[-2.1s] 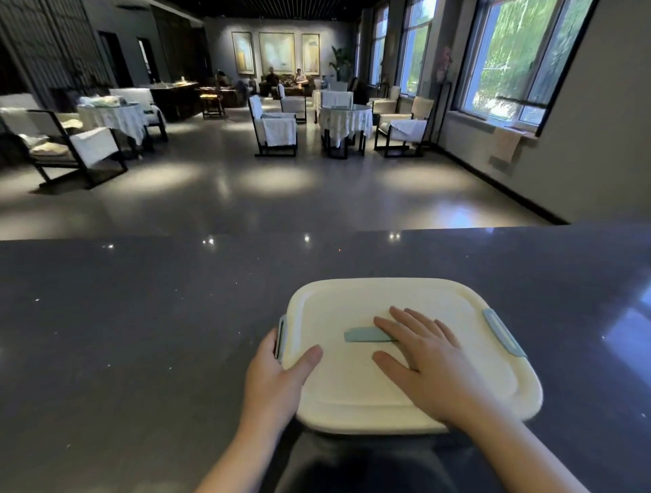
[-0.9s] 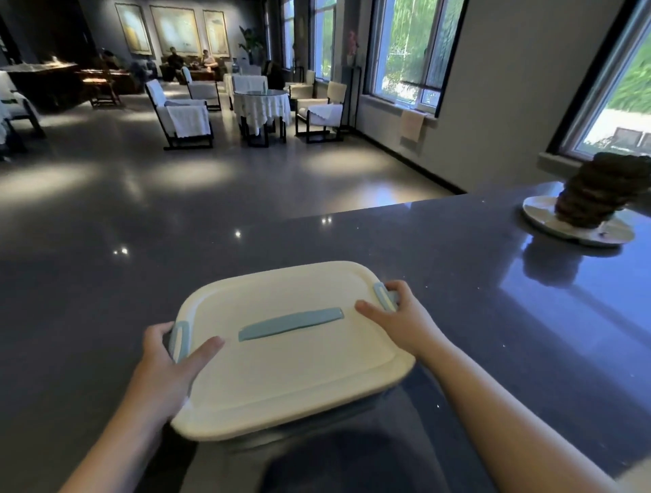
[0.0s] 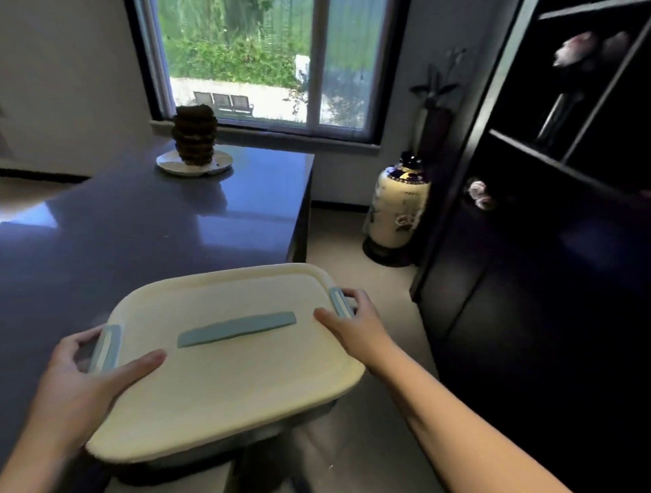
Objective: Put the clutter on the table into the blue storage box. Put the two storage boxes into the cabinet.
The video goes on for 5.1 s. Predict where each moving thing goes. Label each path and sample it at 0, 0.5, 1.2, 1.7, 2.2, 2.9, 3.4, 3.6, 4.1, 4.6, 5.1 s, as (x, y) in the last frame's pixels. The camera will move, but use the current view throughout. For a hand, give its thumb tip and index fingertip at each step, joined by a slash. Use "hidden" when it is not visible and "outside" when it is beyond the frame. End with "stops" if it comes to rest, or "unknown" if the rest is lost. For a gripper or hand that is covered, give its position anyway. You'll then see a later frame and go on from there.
blue storage box with cream lid: (236, 351) (559, 351) outside outside outside outside hidden hidden hidden hidden hidden
left hand: (175, 353)/(116, 323) (485, 309)/(448, 266) outside/(643, 351) outside outside outside unknown
right hand: (314, 309)/(334, 290) outside outside outside outside outside unknown

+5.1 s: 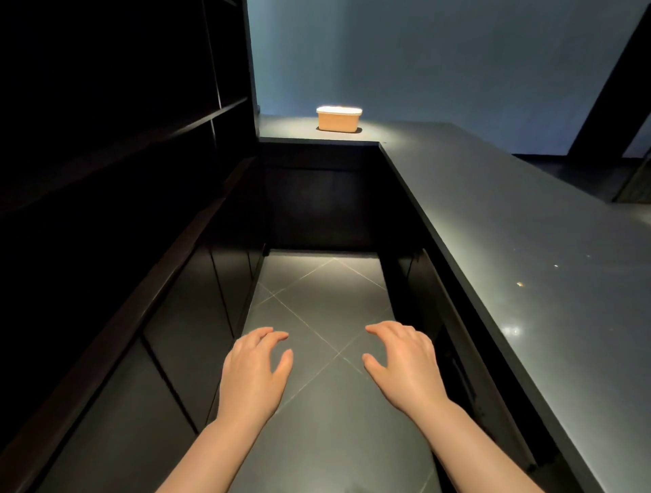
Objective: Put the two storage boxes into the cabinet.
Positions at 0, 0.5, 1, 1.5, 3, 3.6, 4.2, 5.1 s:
orange storage box with cream lid: (339, 119) (339, 119) (339, 119) (339, 119) (339, 119) (334, 114) (291, 123) (296, 199)
left hand: (288, 349)/(286, 331) (302, 210)/(301, 204) (317, 143)/(315, 139) (317, 114)/(316, 111) (325, 109)/(321, 107) (320, 108)/(313, 106) (283, 116)/(271, 113) (327, 183)/(335, 187)
right hand: (365, 349)/(365, 321) (347, 223)/(350, 212) (346, 151)/(348, 144) (339, 123)/(341, 118) (354, 112)/(360, 110) (348, 104)/(355, 99) (299, 112)/(294, 105) (274, 172)/(256, 166)

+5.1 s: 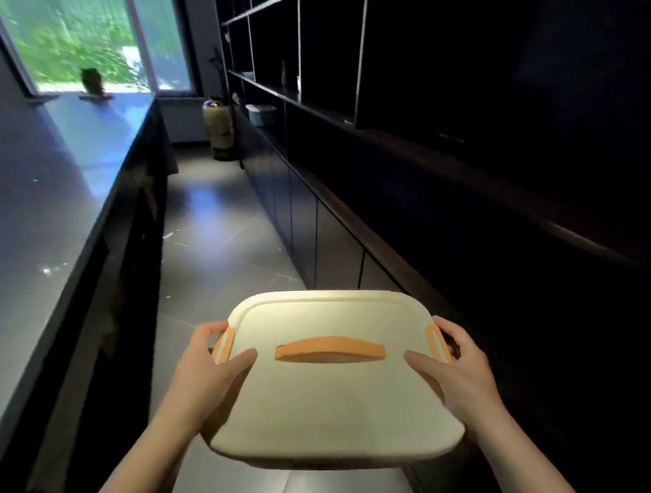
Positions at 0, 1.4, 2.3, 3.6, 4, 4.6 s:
orange storage box with cream lid: (332, 371) (207, 152) (201, 117) (263, 123) (264, 117) (271, 117)
left hand: (258, 351)/(231, 325) (177, 150)/(163, 145) (183, 114)/(177, 110) (259, 116)/(262, 113) (256, 114)/(260, 114) (261, 113)/(265, 117)
right hand: (404, 357)/(430, 319) (236, 149)/(245, 140) (222, 118)/(230, 113) (269, 122)/(277, 121) (261, 116)/(266, 115) (258, 116)/(267, 115)

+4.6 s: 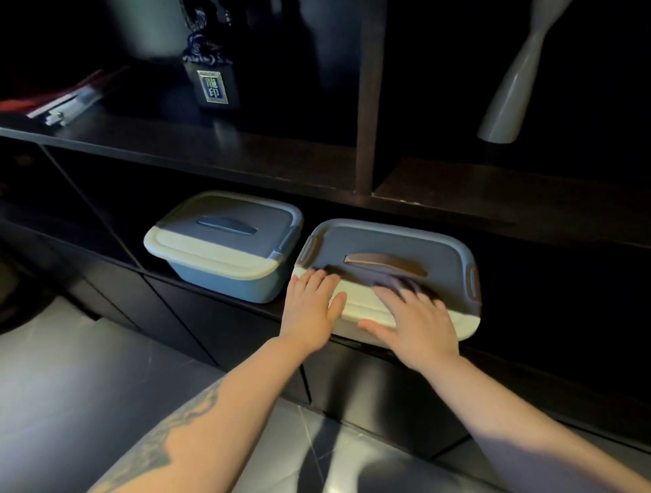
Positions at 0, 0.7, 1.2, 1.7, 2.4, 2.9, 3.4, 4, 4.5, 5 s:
dark cabinet door: (376, 396) (376, 396) (388, 397) (415, 432) outside outside outside stops
dark cabinet door: (234, 335) (234, 335) (234, 335) (234, 335) (234, 335) (234, 335) (234, 335) (234, 335) (238, 341) (197, 373)
left hand: (340, 292)/(335, 283) (273, 358)/(285, 345) (281, 351)/(288, 331) (273, 426)/(276, 433) outside outside (286, 443)/(295, 411) (265, 345)/(270, 317) (257, 360)/(247, 335) (138, 447)/(139, 409)
right hand: (363, 319)/(374, 285) (296, 373)/(300, 328) (284, 378)/(304, 335) (271, 455)/(280, 424) outside outside outside/(336, 480) (280, 345)/(303, 329) (277, 345)/(284, 351) (147, 466)/(147, 466)

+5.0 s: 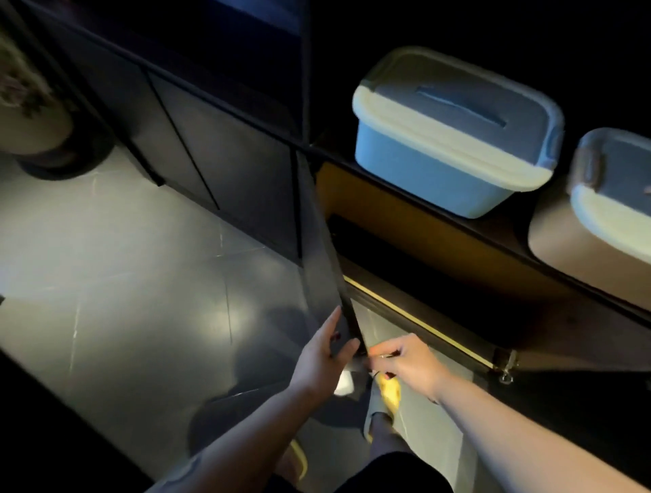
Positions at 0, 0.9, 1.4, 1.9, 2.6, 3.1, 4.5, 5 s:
blue storage box with cream lid: (456, 129) (456, 129) (456, 129) (450, 129) (438, 164) (402, 252) (373, 279) (374, 267)
dark cabinet door: (325, 269) (271, 263) (246, 231) stops
left hand: (354, 344)/(336, 304) (177, 308)/(185, 296) (380, 156)/(394, 129) (404, 99)/(379, 90) (383, 146)/(367, 91) (340, 237)/(317, 184) (345, 271)/(340, 251) (356, 279)/(362, 266)
right hand: (362, 362)/(359, 362) (222, 334)/(230, 308) (483, 194)/(494, 172) (503, 154)/(513, 182) (500, 192)/(554, 172) (469, 290)/(517, 265) (398, 293)/(413, 291) (371, 288)/(378, 276)

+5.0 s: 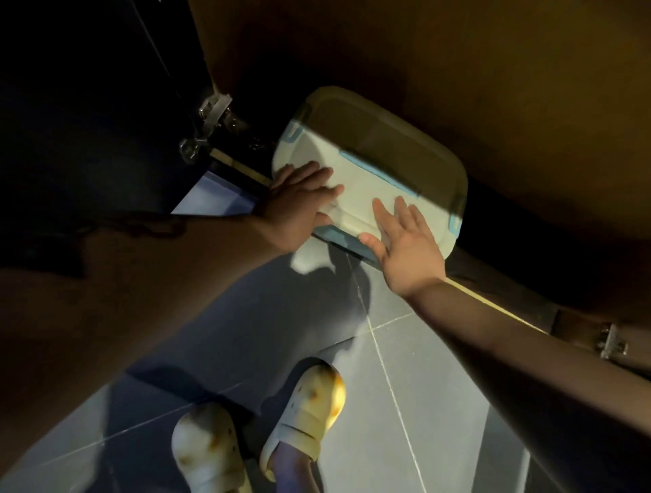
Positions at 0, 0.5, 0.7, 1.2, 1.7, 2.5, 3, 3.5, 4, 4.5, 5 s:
blue storage box with cream lid: (371, 178) (378, 163) (382, 159) (391, 169) stops
orange storage box with cream lid: hidden hidden hidden hidden hidden hidden hidden hidden outside (539, 318) (549, 283)
left hand: (331, 209)/(343, 176) (337, 192)/(345, 157) (327, 191)/(328, 179) unknown
right hand: (367, 231)/(380, 198) (370, 212)/(385, 179) (378, 228)/(387, 205) unknown

